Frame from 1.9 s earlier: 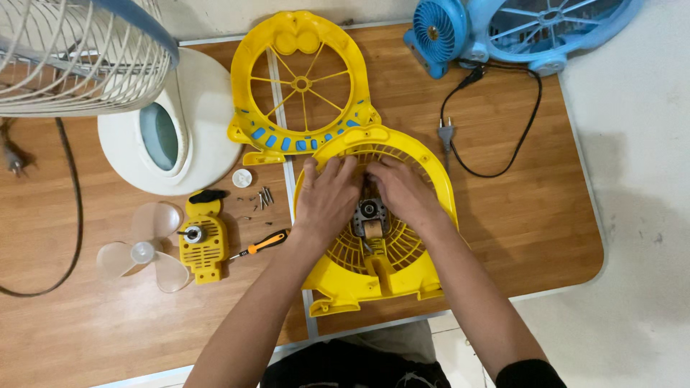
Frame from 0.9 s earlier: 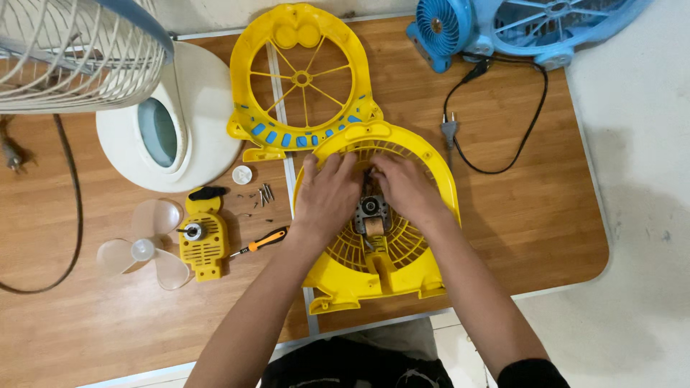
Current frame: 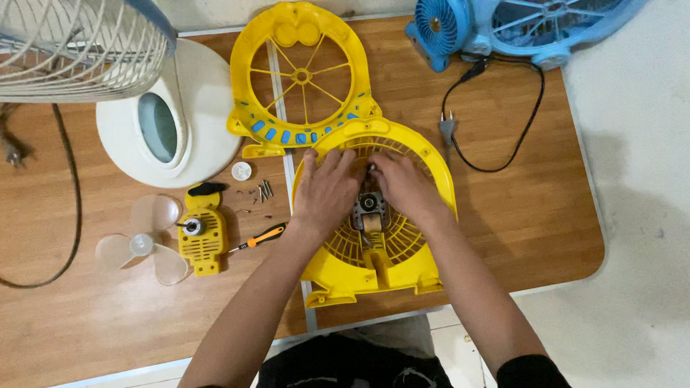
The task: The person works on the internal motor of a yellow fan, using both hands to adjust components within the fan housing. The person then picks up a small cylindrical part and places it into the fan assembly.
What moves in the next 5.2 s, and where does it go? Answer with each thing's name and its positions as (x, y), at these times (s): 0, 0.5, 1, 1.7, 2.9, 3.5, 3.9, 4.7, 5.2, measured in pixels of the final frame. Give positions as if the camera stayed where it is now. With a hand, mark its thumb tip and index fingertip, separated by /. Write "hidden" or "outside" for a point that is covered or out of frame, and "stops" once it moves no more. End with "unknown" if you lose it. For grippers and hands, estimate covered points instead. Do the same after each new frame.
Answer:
yellow fan housing with rear grille: (374, 210) (372, 213) (374, 209) (373, 212) (372, 224) (373, 222) stops
metal motor stator with copper coil: (370, 209) (369, 212) (370, 210) (370, 213) (368, 218) (368, 216) (388, 217) (435, 220) (435, 220)
small cylindrical metal rotor: (193, 226) (193, 226) (193, 226) (193, 226) (193, 226) (193, 226) (193, 226) (283, 192) (284, 194)
left hand: (344, 190)/(343, 189) (347, 190)/(349, 191) (347, 189)/(347, 190) (351, 181)/(360, 172) (352, 234)/(350, 202) (352, 214)/(354, 189) (331, 213)/(331, 191) (293, 199)/(275, 175) (291, 201)/(280, 182)
right hand: (376, 175)/(372, 161) (376, 175)/(367, 166) (378, 174)/(370, 164) (382, 176)/(370, 162) (378, 240)/(378, 191) (374, 238)/(376, 187) (352, 216)/(350, 191) (311, 204)/(303, 178) (311, 206)/(303, 181)

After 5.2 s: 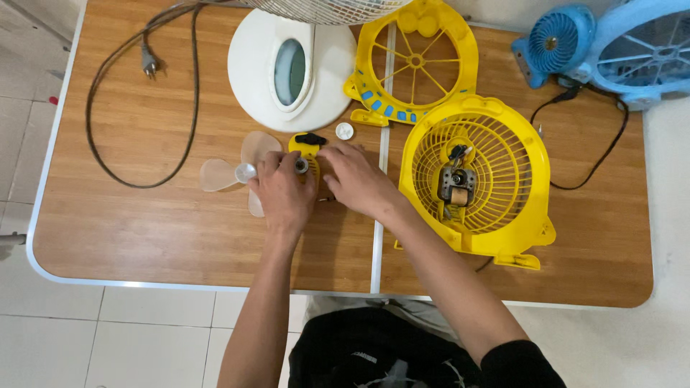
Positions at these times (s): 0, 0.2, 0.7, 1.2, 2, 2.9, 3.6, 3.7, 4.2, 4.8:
metal motor stator with copper coil: (457, 185) (457, 185) (422, 176) (390, 167) (388, 177) (386, 182) stops
small cylindrical metal rotor: (302, 166) (311, 162) (364, 148) (394, 149) (382, 168) (382, 170) (388, 171) stops
left hand: (308, 174)/(298, 154) (319, 168)/(309, 146) (370, 158)/(363, 126) (396, 166)/(395, 137) (383, 192)/(379, 161) (388, 197)/(382, 161) (389, 194)/(386, 166) (390, 195)/(386, 167) (390, 188)/(391, 169) (377, 187)/(384, 165)
right hand: (329, 178)/(322, 153) (334, 165)/(327, 146) (374, 141)/(367, 134) (400, 154)/(398, 139) (407, 176)/(387, 156) (394, 176)/(386, 162) (395, 171)/(389, 163) (395, 168)/(388, 166) (396, 182)/(393, 171) (388, 202)/(388, 178)

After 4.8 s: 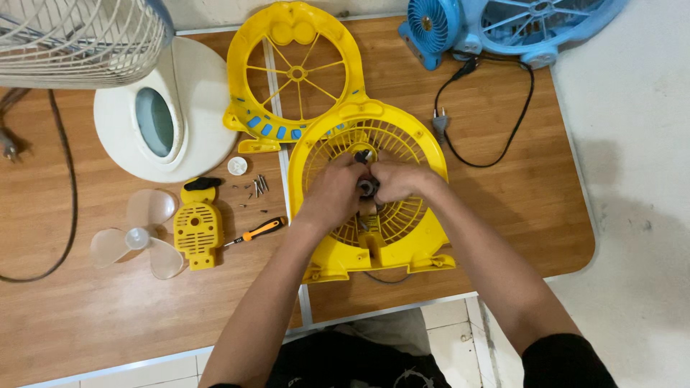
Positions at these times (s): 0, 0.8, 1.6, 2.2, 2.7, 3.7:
small cylindrical metal rotor: (367, 188) (365, 187) (352, 180) (349, 181) (349, 181) hidden
left hand: (358, 198)/(364, 176) (364, 198)/(368, 186) (347, 176)/(347, 171) (344, 179)/(344, 175) (345, 173)/(347, 168) (369, 202)/(373, 189)
right hand: (370, 211)/(370, 187) (368, 205)/(366, 191) (371, 189)/(377, 171) (364, 207)/(373, 171) (369, 189)/(372, 178) (391, 189)/(372, 178)

